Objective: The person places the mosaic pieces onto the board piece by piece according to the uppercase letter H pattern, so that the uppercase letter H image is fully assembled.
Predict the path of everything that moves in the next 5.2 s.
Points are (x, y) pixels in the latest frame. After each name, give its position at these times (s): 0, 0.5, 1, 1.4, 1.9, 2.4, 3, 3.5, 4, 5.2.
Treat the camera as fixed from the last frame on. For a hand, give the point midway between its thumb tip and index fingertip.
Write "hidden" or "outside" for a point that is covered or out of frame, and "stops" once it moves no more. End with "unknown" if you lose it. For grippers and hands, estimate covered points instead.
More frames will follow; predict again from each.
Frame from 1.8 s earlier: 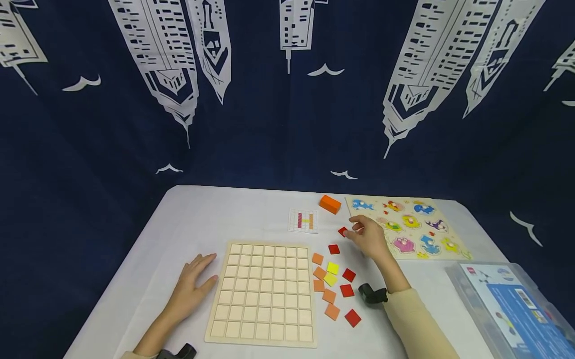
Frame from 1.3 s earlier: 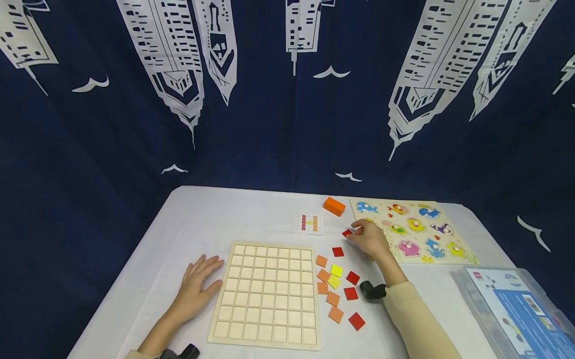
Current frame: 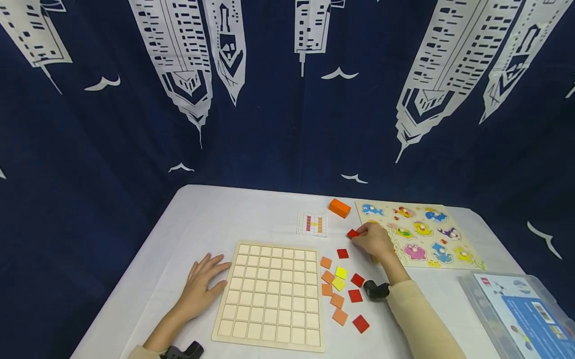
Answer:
red square mosaic tile: (353, 234) (341, 237) (293, 243) (271, 250) (265, 260) stops
right hand: (361, 238) (348, 240) (302, 246) (281, 253) (275, 262) (273, 264) (273, 263) (298, 250) (343, 241) (348, 253)

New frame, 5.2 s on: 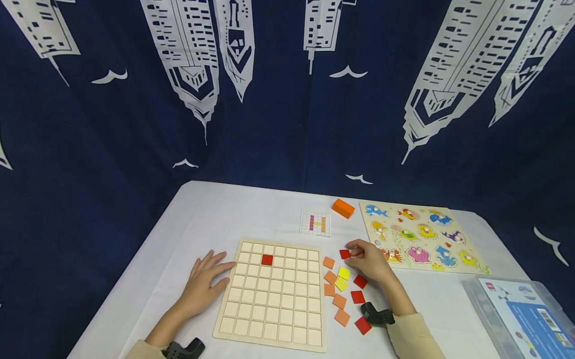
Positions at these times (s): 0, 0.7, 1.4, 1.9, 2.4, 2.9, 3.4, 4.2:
red square mosaic tile: (345, 254) (345, 254) (335, 250) (299, 251) (272, 261) (267, 268) stops
right hand: (352, 254) (353, 256) (343, 253) (308, 254) (281, 264) (274, 272) (272, 273) (299, 268)

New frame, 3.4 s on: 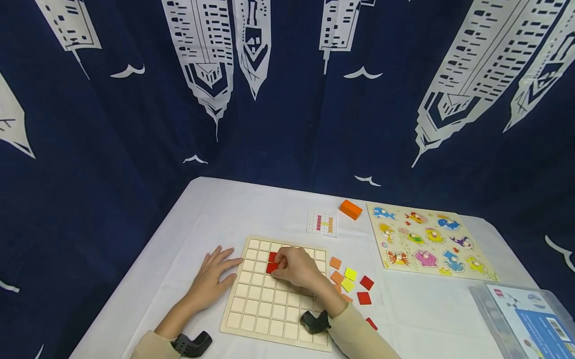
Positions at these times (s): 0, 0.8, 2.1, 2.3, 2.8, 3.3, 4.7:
red square mosaic tile: (367, 283) (367, 283) (367, 283) (367, 283) (368, 282) (368, 281) (340, 267)
right hand: (280, 271) (307, 267) (380, 279) (378, 281) (376, 284) (376, 285) (349, 271)

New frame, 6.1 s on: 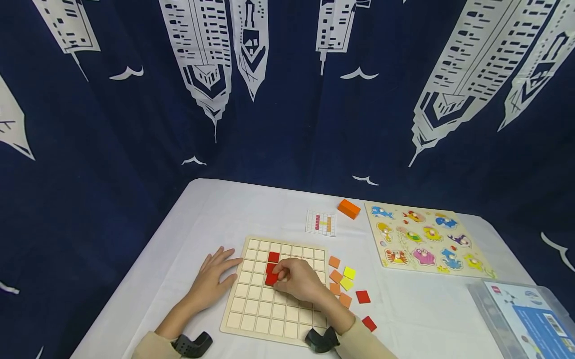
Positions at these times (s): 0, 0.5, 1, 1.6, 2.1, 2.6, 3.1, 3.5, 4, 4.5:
red square mosaic tile: (363, 296) (363, 296) (363, 296) (363, 296) (363, 296) (363, 296) (363, 296) (364, 296) (365, 294) (354, 286)
right hand: (282, 282) (280, 282) (296, 274) (361, 272) (376, 285) (375, 290) (372, 294) (372, 297) (373, 296) (362, 288)

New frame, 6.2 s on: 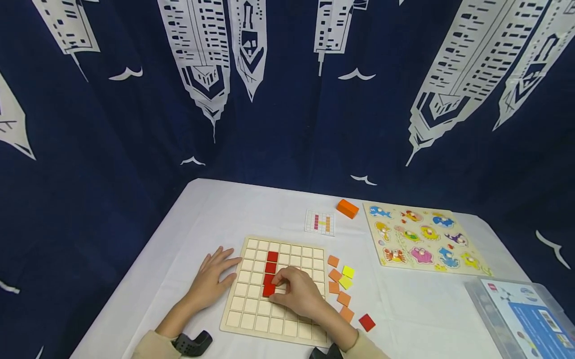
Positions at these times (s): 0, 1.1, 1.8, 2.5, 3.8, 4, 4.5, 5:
red square mosaic tile: (367, 322) (367, 322) (367, 322) (367, 322) (366, 320) (366, 320) (371, 310) (363, 293)
right hand: (277, 292) (277, 294) (341, 288) (376, 308) (373, 320) (373, 318) (378, 313) (371, 297)

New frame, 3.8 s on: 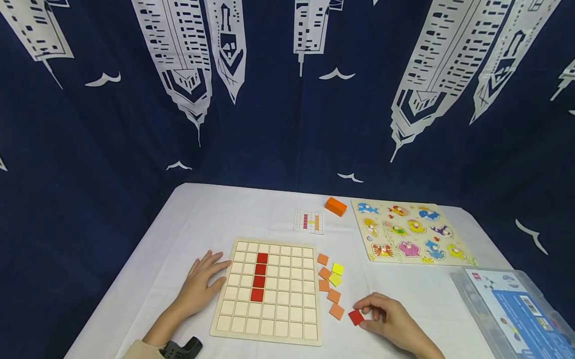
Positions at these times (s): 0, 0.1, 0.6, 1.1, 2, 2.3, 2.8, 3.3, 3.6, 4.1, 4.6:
red square mosaic tile: (356, 317) (356, 316) (360, 306) (352, 290) (296, 281) (276, 290) (258, 307) stops
right hand: (362, 316) (362, 315) (367, 308) (360, 294) (306, 284) (284, 294) (265, 310) (262, 311) (262, 310) (304, 273) (351, 259)

